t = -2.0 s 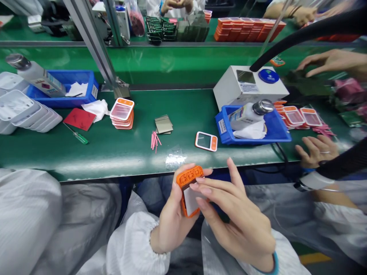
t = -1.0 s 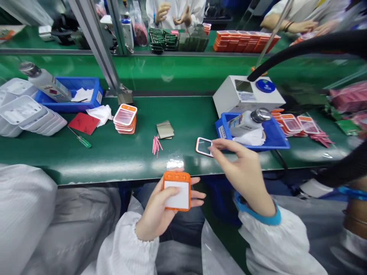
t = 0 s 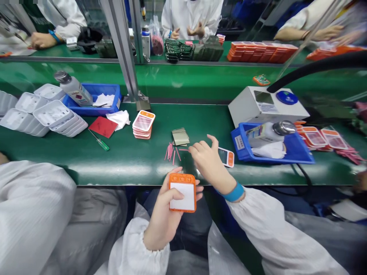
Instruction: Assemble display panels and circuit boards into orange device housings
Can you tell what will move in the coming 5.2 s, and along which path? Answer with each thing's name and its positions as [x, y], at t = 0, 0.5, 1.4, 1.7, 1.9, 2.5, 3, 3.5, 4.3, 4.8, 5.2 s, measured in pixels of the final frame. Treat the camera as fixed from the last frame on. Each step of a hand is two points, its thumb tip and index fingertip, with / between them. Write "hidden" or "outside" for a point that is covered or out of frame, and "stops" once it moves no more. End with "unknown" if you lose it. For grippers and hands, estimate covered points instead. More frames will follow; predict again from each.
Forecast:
orange device housing with display: [182, 192] [200, 208] [213, 225] [215, 227] [214, 227] [215, 225] [210, 218] [189, 190] [232, 199] [250, 219] [241, 224]
thin pink connector strip: [183, 150] [207, 206] [211, 213] [212, 214] [213, 215] [211, 210] [207, 205] hidden hidden hidden hidden
left hand: [183, 197]/[179, 170] [208, 234]/[199, 185] [221, 255]/[208, 195] [223, 260]/[210, 198] [223, 257]/[211, 198] [219, 233]/[214, 196] [214, 208]/[208, 193] [190, 180]/[187, 174] [240, 186]/[233, 180] [253, 205]/[250, 197] [237, 203]/[243, 201]
right hand: [196, 151]/[188, 155] [224, 204]/[220, 211] [238, 219]/[235, 234] [239, 220]/[233, 235] [242, 221]/[239, 237] [240, 216]/[230, 227] [236, 216]/[226, 222] [196, 184]/[195, 178] [240, 193]/[243, 186] [261, 212]/[259, 205] [249, 215]/[248, 207]

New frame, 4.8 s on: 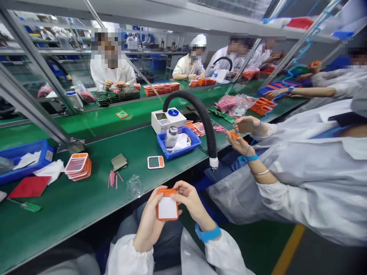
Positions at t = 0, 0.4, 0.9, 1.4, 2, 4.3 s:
orange device housing with display: [167, 204] [164, 212] [165, 218] [158, 222] [152, 204] hidden
left hand: [164, 193]/[165, 188] [157, 198]/[161, 193] [155, 202]/[163, 196] [145, 203]/[163, 198] [143, 188]/[155, 185] unknown
right hand: [170, 195]/[174, 191] [167, 202]/[168, 196] [170, 238]/[160, 199] [164, 236]/[153, 203] [172, 197]/[173, 174] [157, 108]/[148, 116]

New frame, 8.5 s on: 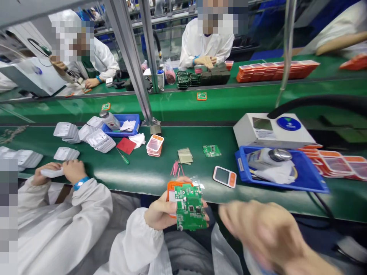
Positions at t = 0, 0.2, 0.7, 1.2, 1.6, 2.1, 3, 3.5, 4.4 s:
orange device housing with display: [179, 198] [183, 200] [188, 200] [188, 203] [189, 204] [191, 203] [192, 201] [190, 197] [195, 194]
green circuit board: [190, 207] [196, 209] [207, 203] [192, 205] [192, 206] [192, 204] [193, 201] [192, 196] hidden
left hand: [178, 208]/[193, 177] [185, 209]/[198, 181] [181, 184]/[203, 180] [185, 187]/[214, 197] [184, 210]/[211, 199] [182, 209]/[202, 188] [179, 209]/[201, 191] [182, 194]/[198, 184] [197, 217]/[192, 176]
right hand: [250, 262]/[226, 214] [207, 227]/[204, 189] [211, 218]/[224, 178] [198, 225]/[196, 186] [198, 226]/[195, 188] [194, 226]/[193, 196] [197, 220]/[190, 185] [198, 216]/[195, 175] [208, 187]/[184, 186]

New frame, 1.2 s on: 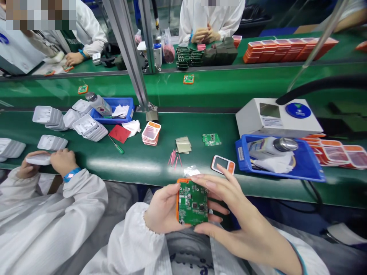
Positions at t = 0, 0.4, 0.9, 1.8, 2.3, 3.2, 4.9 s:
orange device housing with display: [189, 201] [190, 202] [192, 200] [193, 198] [189, 191] [195, 189] [195, 184]
green circuit board: [193, 203] [193, 204] [193, 201] [194, 198] [191, 190] hidden hidden
left hand: [186, 183]/[218, 195] [185, 210]/[216, 198] [181, 207]/[204, 184] [178, 206]/[204, 187] [180, 189]/[198, 178] [198, 214]/[194, 171] unknown
right hand: [198, 222]/[199, 183] [198, 222]/[198, 185] [193, 223]/[195, 193] [197, 216]/[191, 181] [197, 211]/[195, 167] [210, 181]/[182, 179] [210, 175]/[188, 176]

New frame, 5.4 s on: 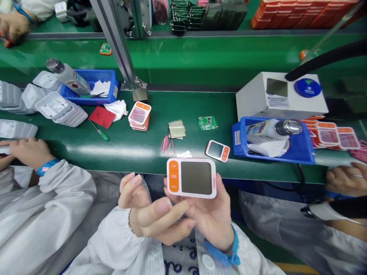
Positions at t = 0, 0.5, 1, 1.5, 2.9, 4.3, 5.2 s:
orange device housing with display: [192, 178] [195, 182] [193, 191] [196, 186] [232, 217] [233, 221] [210, 168]
left hand: [174, 225]/[169, 216] [186, 206]/[172, 180] [185, 212]/[168, 171] unknown
right hand: [215, 170]/[188, 166] [221, 173]/[191, 169] [221, 180]/[182, 181] [221, 177]/[193, 174] [267, 217]/[222, 192] [285, 227]/[218, 190] [244, 160]/[200, 156]

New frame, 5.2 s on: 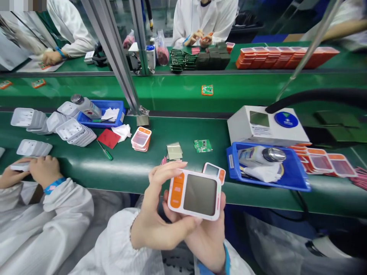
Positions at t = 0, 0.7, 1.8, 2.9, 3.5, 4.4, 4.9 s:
orange device housing with display: [194, 194] [194, 195] [203, 217] [206, 220] [205, 217] [307, 247] [300, 237]
left hand: [197, 219]/[181, 173] [194, 218]/[182, 174] [195, 235]/[187, 197] [206, 251]/[197, 198] [208, 249]/[196, 195] [284, 260]/[322, 253] [271, 268]/[299, 258]
right hand: [222, 188]/[188, 182] [218, 190]/[188, 189] [231, 210]/[190, 198] [237, 220]/[202, 196] [235, 215]/[202, 200] [333, 247]/[281, 214] [329, 239]/[282, 206]

